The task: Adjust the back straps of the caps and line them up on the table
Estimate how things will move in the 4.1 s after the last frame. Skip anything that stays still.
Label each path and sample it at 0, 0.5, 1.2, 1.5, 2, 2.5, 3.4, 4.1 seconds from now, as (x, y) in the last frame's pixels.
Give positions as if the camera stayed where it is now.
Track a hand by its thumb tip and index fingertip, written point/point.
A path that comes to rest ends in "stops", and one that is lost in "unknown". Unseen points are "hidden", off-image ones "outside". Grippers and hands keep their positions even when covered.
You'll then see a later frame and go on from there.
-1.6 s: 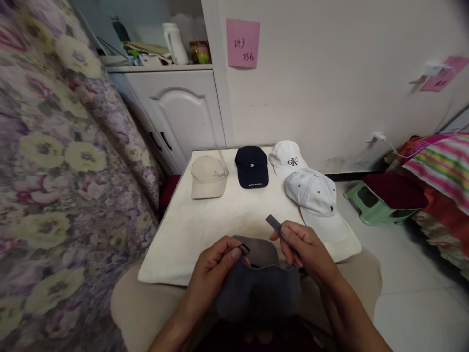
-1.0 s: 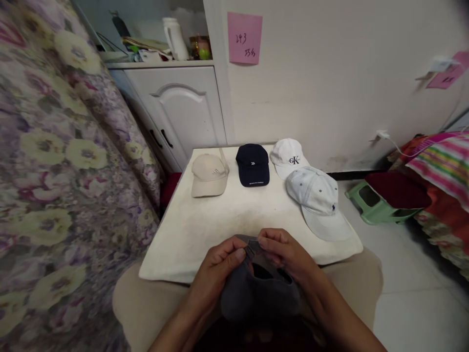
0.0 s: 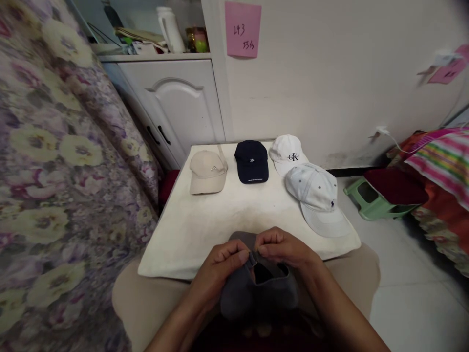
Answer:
left hand: (250, 251)/(248, 265) (250, 249)/(245, 263) (254, 254)/(250, 267) (251, 252)/(248, 266) (251, 251)/(248, 264) (256, 253)/(249, 266) (259, 255)/(249, 266) (262, 255)/(252, 269)
right hand: (258, 253)/(259, 257) (256, 249)/(261, 257) (258, 255)/(258, 249) (258, 253)/(256, 250) (259, 255)/(259, 258) (262, 255)/(265, 262) (265, 257)/(268, 265) (266, 260)/(270, 266)

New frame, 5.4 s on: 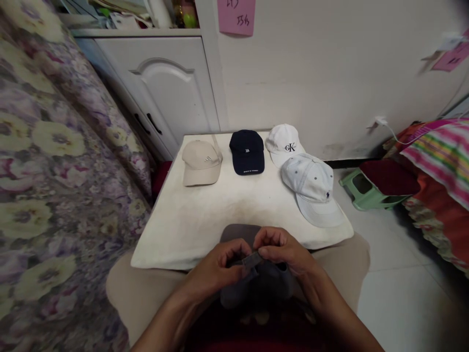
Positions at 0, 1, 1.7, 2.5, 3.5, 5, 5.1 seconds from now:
left hand: (255, 269)/(251, 267) (252, 261)/(255, 261) (245, 258)/(240, 263) (250, 257)/(248, 259) (249, 253)/(247, 256) (254, 254)/(250, 256) (255, 254)/(250, 256)
right hand: (258, 254)/(257, 248) (256, 244)/(256, 242) (248, 255)/(245, 250) (252, 247)/(257, 248) (251, 243)/(256, 246) (259, 246)/(258, 250) (259, 247)/(258, 250)

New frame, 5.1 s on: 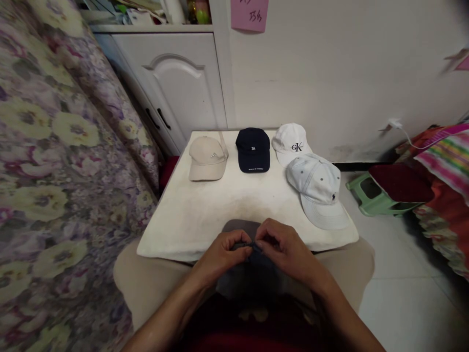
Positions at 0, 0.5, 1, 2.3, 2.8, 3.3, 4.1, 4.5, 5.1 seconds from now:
left hand: (256, 250)/(250, 252) (256, 251)/(253, 254) (256, 252)/(251, 254) (248, 242)/(246, 245) (248, 243)/(246, 244) (248, 244)/(246, 245) (243, 239)/(243, 239) (244, 241)/(244, 242) (246, 242)/(247, 244)
right hand: (261, 244)/(259, 247) (263, 247)/(260, 250) (257, 248)/(257, 246) (249, 242)/(251, 238) (251, 242)/(251, 238) (253, 243)/(252, 240) (246, 233)/(248, 231) (244, 237)/(247, 236) (248, 240)/(252, 236)

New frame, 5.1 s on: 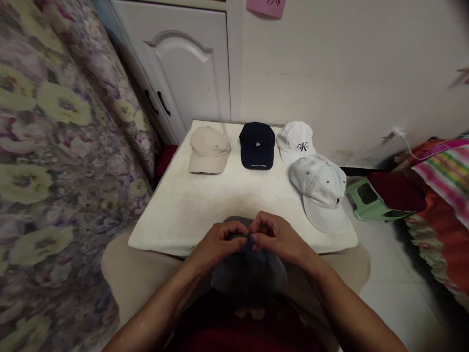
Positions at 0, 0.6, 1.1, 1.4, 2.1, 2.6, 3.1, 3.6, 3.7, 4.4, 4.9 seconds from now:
left hand: (249, 241)/(250, 243) (247, 248)/(249, 242) (247, 249)/(253, 238) (252, 247)/(257, 239) (251, 246)/(255, 239) (252, 247)/(256, 240) (250, 243)/(255, 236) (251, 244)/(256, 237) (250, 243)/(255, 235) (250, 240)/(254, 233) (245, 243)/(244, 239)

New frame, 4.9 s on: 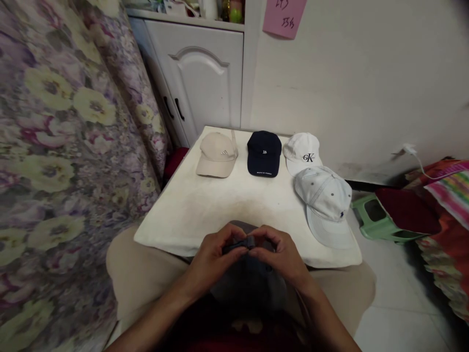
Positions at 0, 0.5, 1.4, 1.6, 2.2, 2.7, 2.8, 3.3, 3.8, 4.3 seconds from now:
left hand: (246, 248)/(245, 244) (240, 249)/(241, 244) (233, 244)/(235, 254) (235, 246)/(235, 253) (235, 251)/(228, 254) (229, 254)/(224, 254) (228, 252)/(224, 253) (243, 248)/(244, 257) (245, 247)/(246, 256) (249, 251)/(248, 258)
right hand: (249, 252)/(248, 241) (248, 251)/(246, 243) (241, 254)/(239, 245) (240, 256)/(237, 247) (246, 253)/(243, 245) (248, 259)/(243, 250) (250, 255)/(244, 246) (251, 252)/(247, 238) (250, 248)/(249, 241) (253, 244)/(256, 239)

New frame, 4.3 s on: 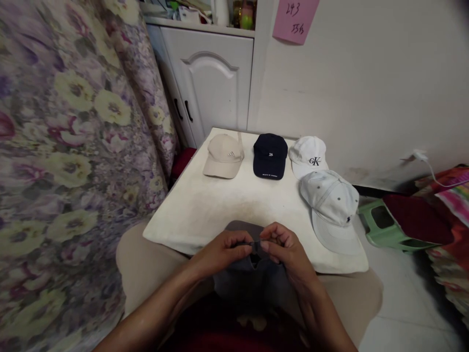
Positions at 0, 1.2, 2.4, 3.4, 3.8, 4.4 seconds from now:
gray baseball cap with Always lettering: (253, 275) (256, 272) (250, 259) (254, 259) (255, 248) (259, 249)
left hand: (256, 250)/(255, 257) (240, 233)/(239, 235) (213, 239)/(230, 248) (213, 219)/(225, 220) (224, 205)/(235, 204) (234, 219)/(245, 217)
right hand: (260, 244)/(263, 239) (281, 237)/(275, 243) (284, 223)/(275, 214) (297, 231)/(294, 229) (307, 238)/(282, 230) (291, 228)/(283, 220)

